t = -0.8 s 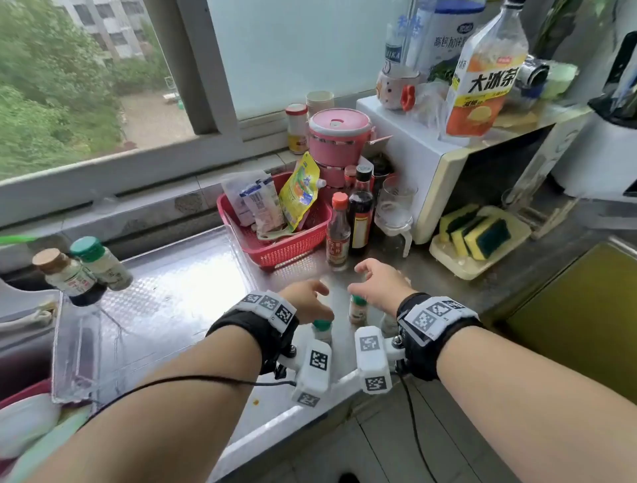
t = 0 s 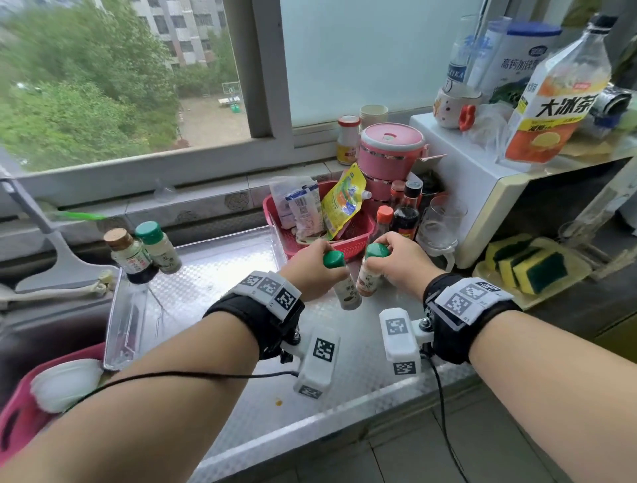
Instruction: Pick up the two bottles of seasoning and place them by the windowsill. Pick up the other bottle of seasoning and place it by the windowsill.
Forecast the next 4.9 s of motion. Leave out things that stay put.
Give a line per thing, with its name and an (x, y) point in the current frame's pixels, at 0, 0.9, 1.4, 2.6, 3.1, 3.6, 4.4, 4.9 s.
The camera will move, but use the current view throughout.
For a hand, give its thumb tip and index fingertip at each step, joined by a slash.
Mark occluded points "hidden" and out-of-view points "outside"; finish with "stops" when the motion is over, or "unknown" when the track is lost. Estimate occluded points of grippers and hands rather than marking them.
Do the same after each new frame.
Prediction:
green-capped seasoning bottle with grayish contents: (342, 281) (177, 234) (185, 245) (183, 247) (183, 242) stops
green-capped seasoning bottle with brown contents: (371, 270) (245, 248) (222, 248) (205, 238) stops
green-capped seasoning bottle with pale contents: (424, 344) (424, 344) (424, 344) (424, 344) (424, 344) (424, 344) (322, 269) (248, 245)
left hand: (349, 269)/(336, 255) (187, 228)/(176, 210) (190, 237)/(179, 217) (171, 228)/(182, 217) (262, 229)/(271, 229) (349, 249)/(350, 254) (322, 299)/(318, 285) (236, 267)/(226, 238)
right hand: (367, 261)/(372, 250) (238, 235)/(246, 222) (211, 239)/(222, 226) (198, 232)/(207, 204) (317, 237)/(322, 237) (414, 325)/(432, 302) (320, 241)/(323, 239) (228, 252)/(241, 244)

